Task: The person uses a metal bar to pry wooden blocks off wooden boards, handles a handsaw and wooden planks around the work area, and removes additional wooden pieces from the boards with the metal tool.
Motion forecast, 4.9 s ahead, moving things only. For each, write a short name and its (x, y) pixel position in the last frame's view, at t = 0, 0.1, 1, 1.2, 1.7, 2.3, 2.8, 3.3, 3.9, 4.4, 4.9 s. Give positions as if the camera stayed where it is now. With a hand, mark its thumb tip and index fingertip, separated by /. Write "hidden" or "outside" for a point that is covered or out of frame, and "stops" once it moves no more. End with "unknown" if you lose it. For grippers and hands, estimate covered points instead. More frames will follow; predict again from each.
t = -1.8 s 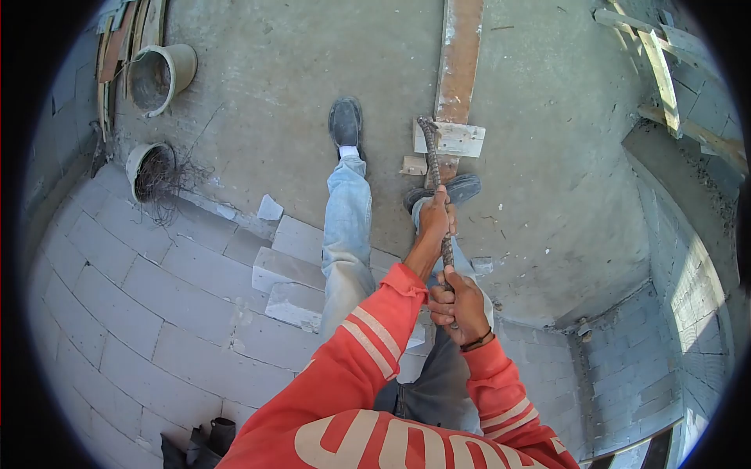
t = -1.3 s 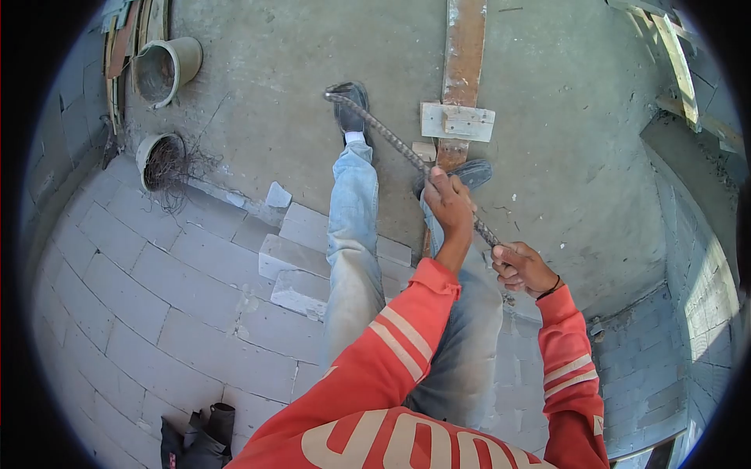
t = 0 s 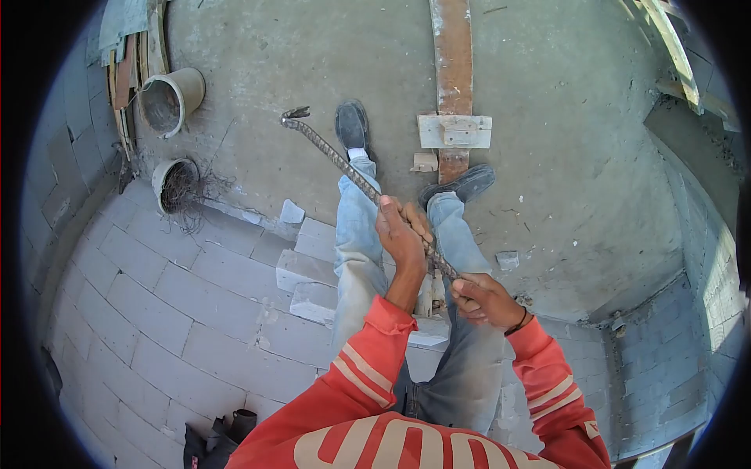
ribbed metal pry bar: (378, 197) (417, 195) (415, 205) (437, 217) (405, 206) (447, 194) (460, 214) (466, 202) (445, 181) (452, 200) (450, 183)
left hand: (387, 192)/(407, 204) (431, 191)/(447, 203) (430, 177)/(426, 193) (445, 192)/(443, 204) (420, 170)/(419, 181) (461, 202)/(457, 207) (470, 194)/(460, 198) (475, 167)/(473, 175) (456, 149)/(462, 159) (459, 176)/(464, 193) (455, 168)/(460, 185)
right hand: (459, 276)/(464, 294) (490, 265)/(492, 282) (405, 251)/(394, 263) (434, 270)/(424, 278) (396, 236)/(384, 246) (469, 272)/(464, 288) (467, 266)/(458, 279) (480, 234)/(476, 238) (437, 213)/(439, 223) (458, 251)/(445, 268) (455, 254)/(445, 272)

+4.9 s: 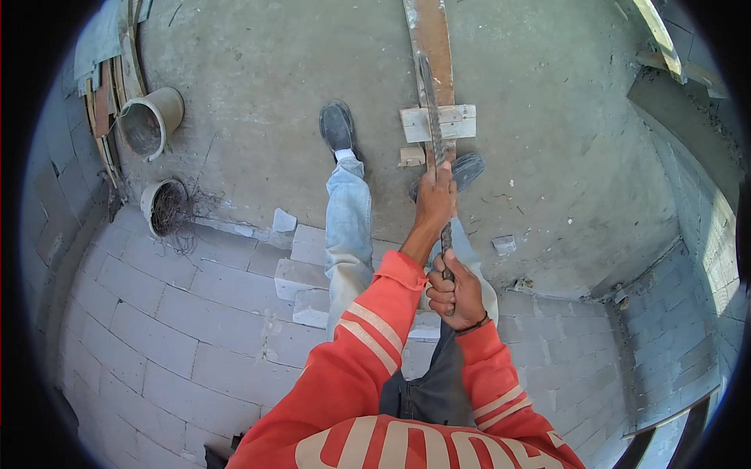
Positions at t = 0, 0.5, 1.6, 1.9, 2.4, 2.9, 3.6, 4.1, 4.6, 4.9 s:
ribbed metal pry bar: (441, 176) (456, 189) (412, 101) (439, 150) (445, 194) (465, 189) (450, 217) (516, 217) (557, 233) (487, 214)
left hand: (444, 160)/(451, 177) (459, 155)/(459, 160) (418, 94)/(430, 119) (445, 151)/(448, 167) (450, 184)/(448, 197) (468, 175)/(473, 191) (456, 209)/(454, 223) (515, 218)/(500, 229) (553, 243)/(538, 237) (492, 221)/(479, 222)
right hand: (453, 247)/(445, 266) (478, 228)/(473, 238) (439, 213)/(432, 237) (443, 245)/(434, 267) (459, 257)/(445, 280) (471, 261)/(461, 275) (442, 285)/(435, 303) (470, 278)/(445, 281) (481, 300)/(464, 290) (454, 286)/(439, 281)

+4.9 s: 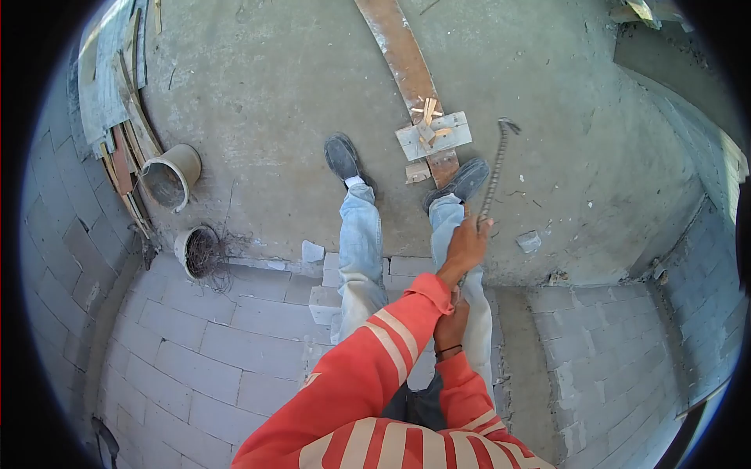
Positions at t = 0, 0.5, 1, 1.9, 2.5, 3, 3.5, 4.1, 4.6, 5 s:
ribbed metal pry bar: (485, 215) (450, 185) (446, 211) (439, 217) (442, 202) (404, 155) (449, 212) (482, 145) (444, 212) (438, 92)
left hand: (490, 220)/(480, 224) (454, 191)/(452, 201) (453, 209)/(442, 208) (446, 205)/(440, 207) (450, 176)/(451, 184) (409, 144)/(426, 159) (457, 197)/(458, 206) (474, 123)/(474, 125) (446, 190)/(450, 202) (444, 69)/(441, 71)
right hand: (464, 289)/(450, 287) (462, 275)/(456, 286) (461, 272)/(454, 290) (451, 263)/(445, 283) (460, 237)/(458, 247) (447, 234)/(442, 264) (466, 261)/(464, 277) (517, 138)/(519, 142) (457, 265)/(449, 274) (443, 77)/(453, 80)

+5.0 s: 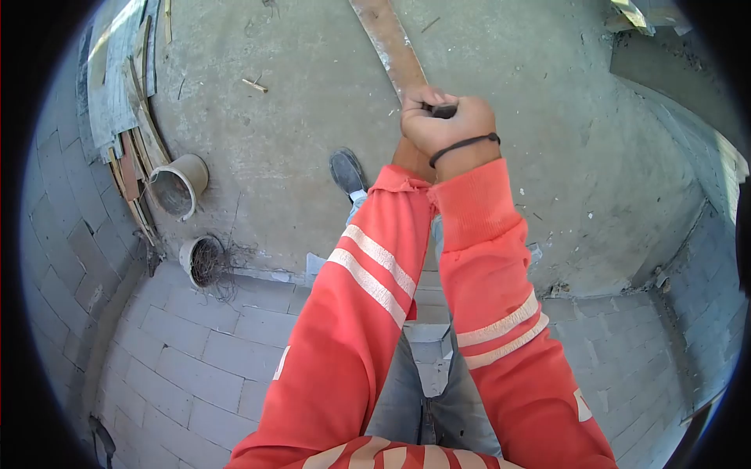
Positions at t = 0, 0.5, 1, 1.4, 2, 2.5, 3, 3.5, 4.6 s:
ribbed metal pry bar: (437, 110) (430, 215) (474, 223) (486, 245) (496, 161) (472, 220) (476, 195) (512, 229) (425, 163)
small wooden block: (441, 150) (441, 150) (441, 150) (443, 150) (442, 149) (442, 151) (443, 152) (451, 166) (373, 65)
left hand: (442, 89)/(439, 91) (438, 197)/(442, 208) (436, 170)/(425, 156) (438, 160)/(433, 145) (447, 163)/(432, 152) (437, 164)/(430, 153) (432, 157)/(430, 152) (445, 174)/(439, 162) (426, 131)/(428, 143)
right hand: (442, 95)/(451, 98) (437, 266)/(428, 264) (469, 289)/(461, 298) (502, 313)/(504, 299) (522, 154)/(523, 152) (489, 274)/(496, 247) (503, 230)/(505, 210) (542, 279)/(544, 261) (455, 248)/(450, 270)

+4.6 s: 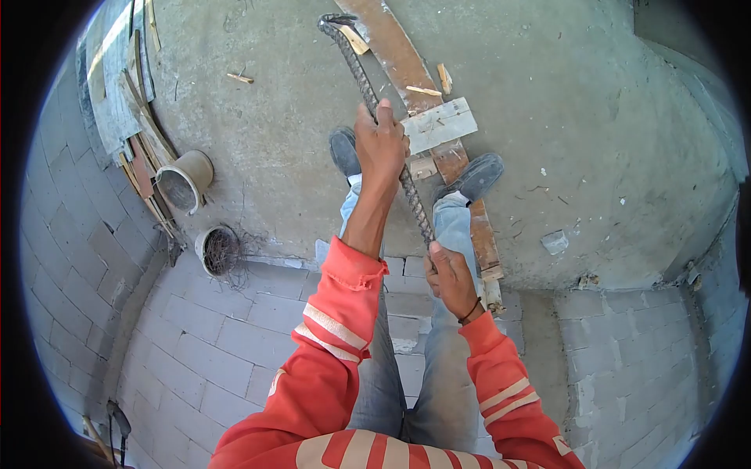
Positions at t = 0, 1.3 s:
ribbed metal pry bar: (391, 143) (408, 200)
left hand: (389, 103)/(394, 117) (421, 141)/(426, 151)
right hand: (435, 246)/(432, 272) (409, 247)/(395, 273)

